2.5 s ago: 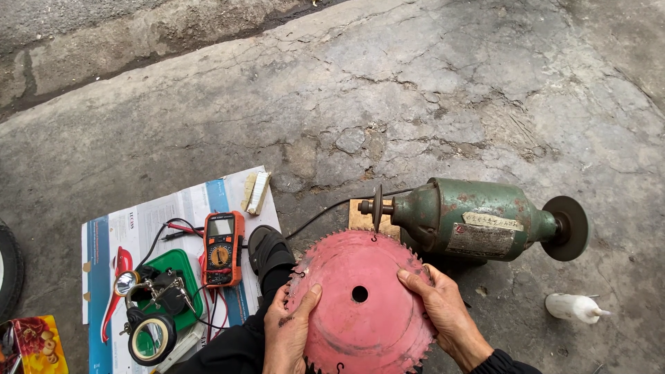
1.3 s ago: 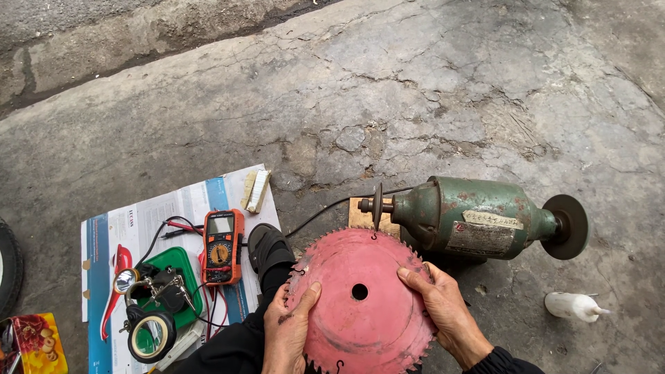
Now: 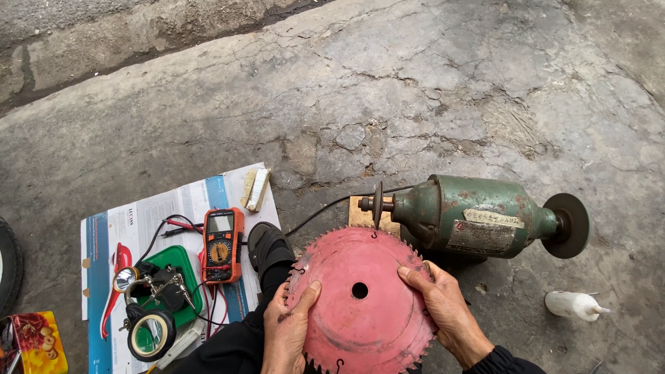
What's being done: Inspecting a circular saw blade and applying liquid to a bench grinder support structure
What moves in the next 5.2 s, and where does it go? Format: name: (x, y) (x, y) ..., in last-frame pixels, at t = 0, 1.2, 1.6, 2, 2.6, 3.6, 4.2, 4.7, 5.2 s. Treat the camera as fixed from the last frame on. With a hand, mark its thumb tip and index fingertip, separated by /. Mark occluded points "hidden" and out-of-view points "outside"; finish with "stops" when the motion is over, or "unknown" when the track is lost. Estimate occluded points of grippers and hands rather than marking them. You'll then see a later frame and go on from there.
red circular saw blade: (359, 292) (353, 358) outside (356, 349) (361, 304) (356, 294) stops
left hand: (317, 281)/(306, 275) outside/(299, 335) outside/(305, 347) (305, 352)/(285, 327) (320, 293)/(306, 287) (318, 282)/(304, 274) (316, 281)/(303, 273) (316, 279)/(306, 274) (317, 280)/(308, 277)
right hand: (400, 269)/(402, 271) (381, 333)/(387, 347) (382, 343)/(392, 363) (389, 324)/(403, 346) (404, 283)/(401, 281) (398, 273)/(397, 272) stops

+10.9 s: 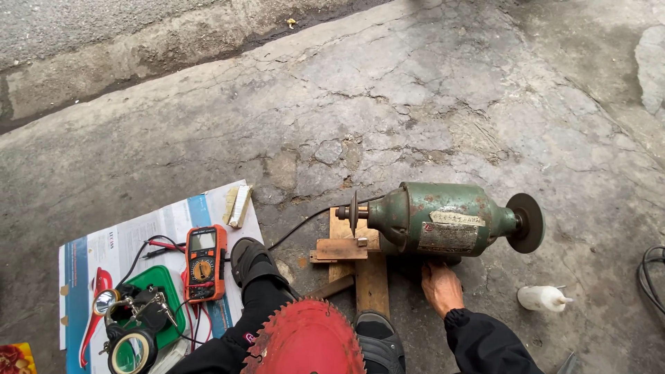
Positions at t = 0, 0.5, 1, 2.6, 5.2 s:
red circular saw blade: hidden hidden (242, 354) (253, 187) (250, 195)

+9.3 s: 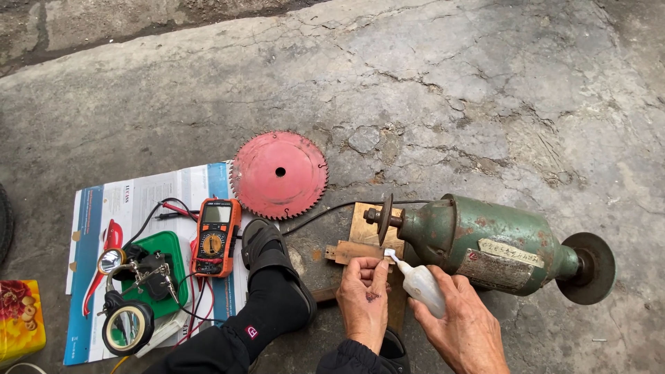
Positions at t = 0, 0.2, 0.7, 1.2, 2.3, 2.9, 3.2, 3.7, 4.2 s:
white plastic squeeze bottle: (425, 288) (425, 287) (427, 285) (433, 288) (430, 282) (430, 281) (428, 278) (429, 275) (453, 298)
right hand: (413, 308)/(427, 269) (416, 306)/(430, 267) (416, 304)/(431, 264) (423, 305)/(433, 266) (422, 301)/(429, 260) (422, 301)/(430, 260) (419, 299)/(430, 260) (420, 297)/(428, 257) (438, 312)/(457, 282)

